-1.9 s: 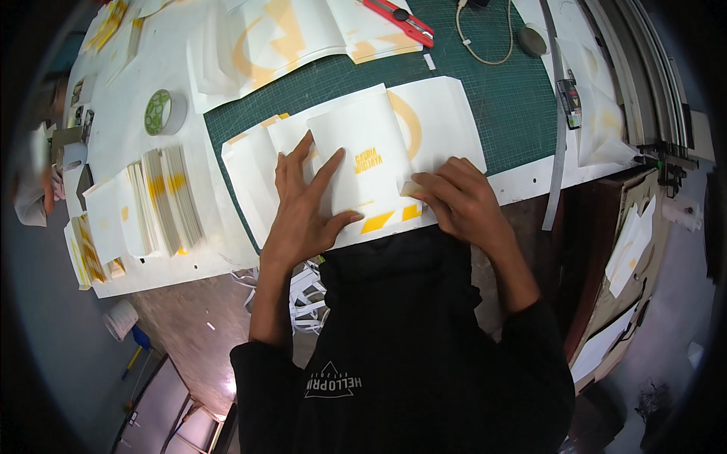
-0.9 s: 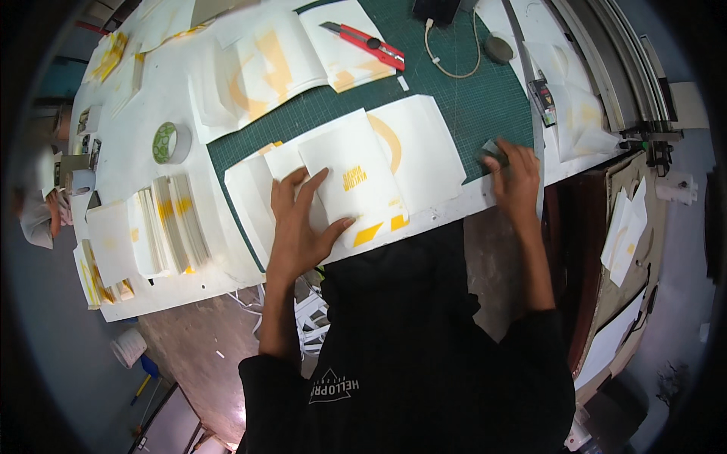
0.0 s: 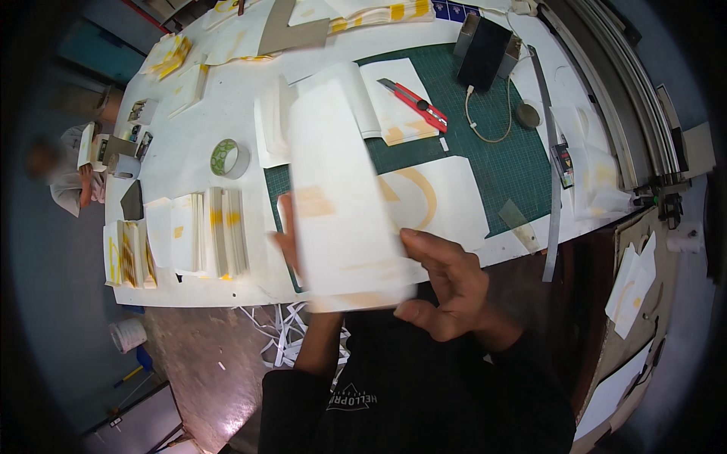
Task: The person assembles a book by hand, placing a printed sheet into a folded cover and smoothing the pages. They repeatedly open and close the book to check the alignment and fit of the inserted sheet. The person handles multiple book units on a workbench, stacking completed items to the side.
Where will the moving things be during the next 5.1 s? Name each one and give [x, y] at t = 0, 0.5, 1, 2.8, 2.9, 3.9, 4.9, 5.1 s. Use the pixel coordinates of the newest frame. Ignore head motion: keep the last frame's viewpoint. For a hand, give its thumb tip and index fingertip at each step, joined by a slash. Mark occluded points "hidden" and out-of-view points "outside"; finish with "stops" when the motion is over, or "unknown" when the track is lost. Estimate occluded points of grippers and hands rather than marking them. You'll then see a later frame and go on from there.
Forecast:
white paper sheet with yellow print: [341, 193] [208, 92] [316, 114] [322, 116] stops
white paper sheet with yellow print: [423, 207] [423, 207] [423, 207] [401, 214] [401, 215] [410, 217] [439, 223] [441, 227]
left hand: [323, 235]/[289, 216] [257, 111]/[251, 69] [354, 140]/[362, 119] [401, 207]/[392, 174] [401, 207]/[393, 175] [398, 224]/[385, 194] [389, 235]/[385, 223] [386, 229]/[382, 218]
right hand: [393, 306]/[404, 227] [459, 259]/[475, 219] [439, 166]/[447, 145] [445, 181]/[445, 161] [444, 181]/[445, 161] [411, 252]/[419, 225] [498, 354]/[519, 335] [495, 323]/[508, 320]

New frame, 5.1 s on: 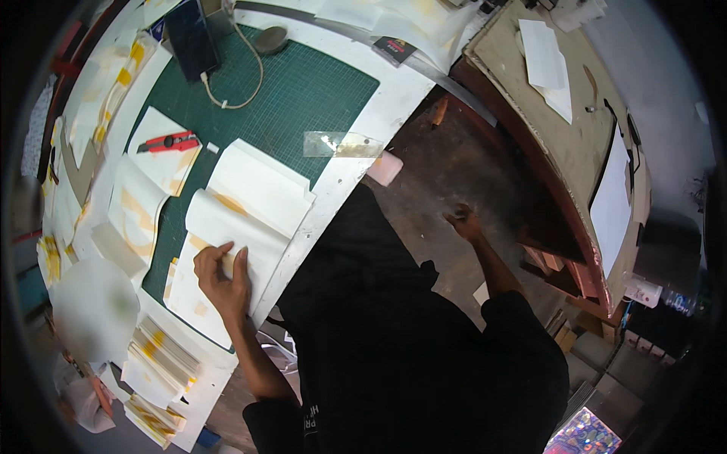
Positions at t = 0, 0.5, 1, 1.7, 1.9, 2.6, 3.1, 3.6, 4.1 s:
white paper sheet with yellow print: [236, 236] [231, 239] [229, 260] [229, 258] [228, 257] [235, 232] stops
creased white sheet with yellow logo: [384, 168] [384, 168] [395, 167] [408, 167] [412, 167] [691, 165] [538, 42] [547, 48] [533, 52]
left hand: [243, 251]/[230, 246] [238, 256]/[222, 251] [242, 273]/[224, 265] [239, 282]/[223, 273] [238, 277]/[223, 272] [244, 241]/[231, 238] stops
right hand: [446, 217]/[458, 203] [401, 187]/[413, 181] [394, 185]/[400, 193] [398, 183]/[401, 178] [413, 189]/[413, 182] [662, 154]/[666, 152] [535, 87]/[534, 77] [539, 76]/[541, 68] [529, 86]/[534, 77]

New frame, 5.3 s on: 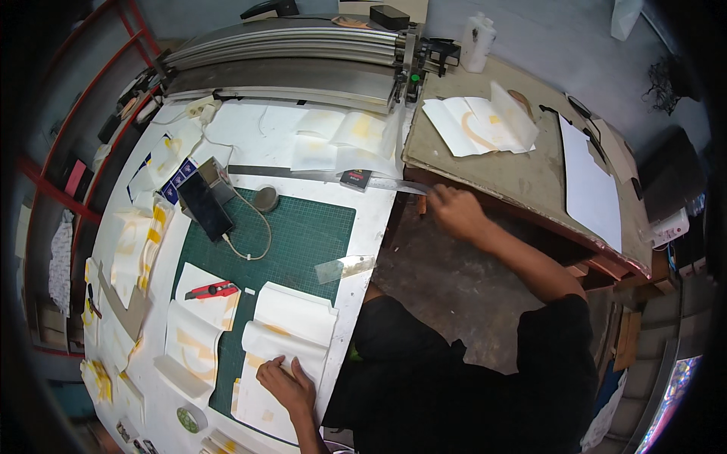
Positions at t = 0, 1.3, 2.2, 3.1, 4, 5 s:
long steel ruler: [338, 177] [527, 139] [496, 171] stops
left hand: [294, 362]/[282, 360] [293, 361]/[283, 359] [302, 361]/[289, 358] [302, 363]/[291, 363] [311, 361]/[289, 361] [313, 358]/[291, 357]
right hand: [440, 204]/[435, 192] [549, 243]/[550, 256] [343, 323]/[330, 313] [316, 347]/[298, 337] [331, 346]/[295, 336] [339, 342]/[297, 332]

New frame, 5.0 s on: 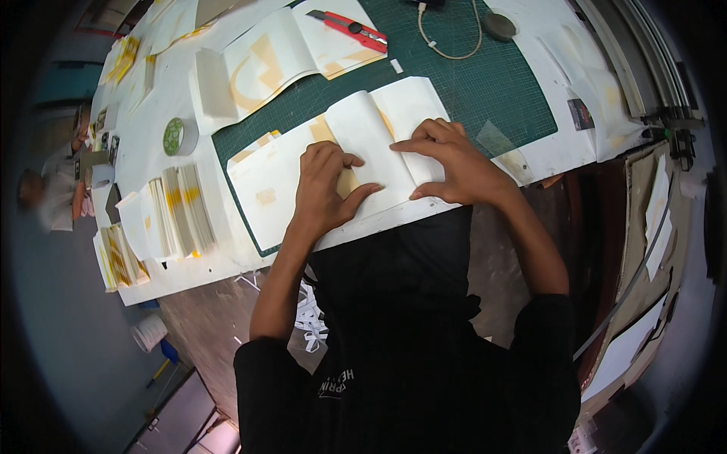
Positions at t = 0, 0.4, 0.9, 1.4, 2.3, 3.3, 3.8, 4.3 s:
clear plastic creasing strip: [503, 151] [503, 151] [503, 151] [503, 151] [503, 151] [490, 159] [363, 77] [490, 136]
left hand: [375, 188]/[358, 164] [379, 185]/[361, 162] [374, 186]/[359, 162] [377, 185]/[360, 161] [386, 197]/[358, 156] [388, 198]/[361, 138] [388, 196]/[358, 136] [385, 194]/[355, 134]
right hand: [418, 200]/[394, 149] [421, 201]/[398, 147] [415, 193]/[396, 146] [416, 198]/[401, 146] [403, 165]/[403, 124] [484, 170]/[495, 157] [390, 88]/[378, 77] [495, 157]/[494, 146]

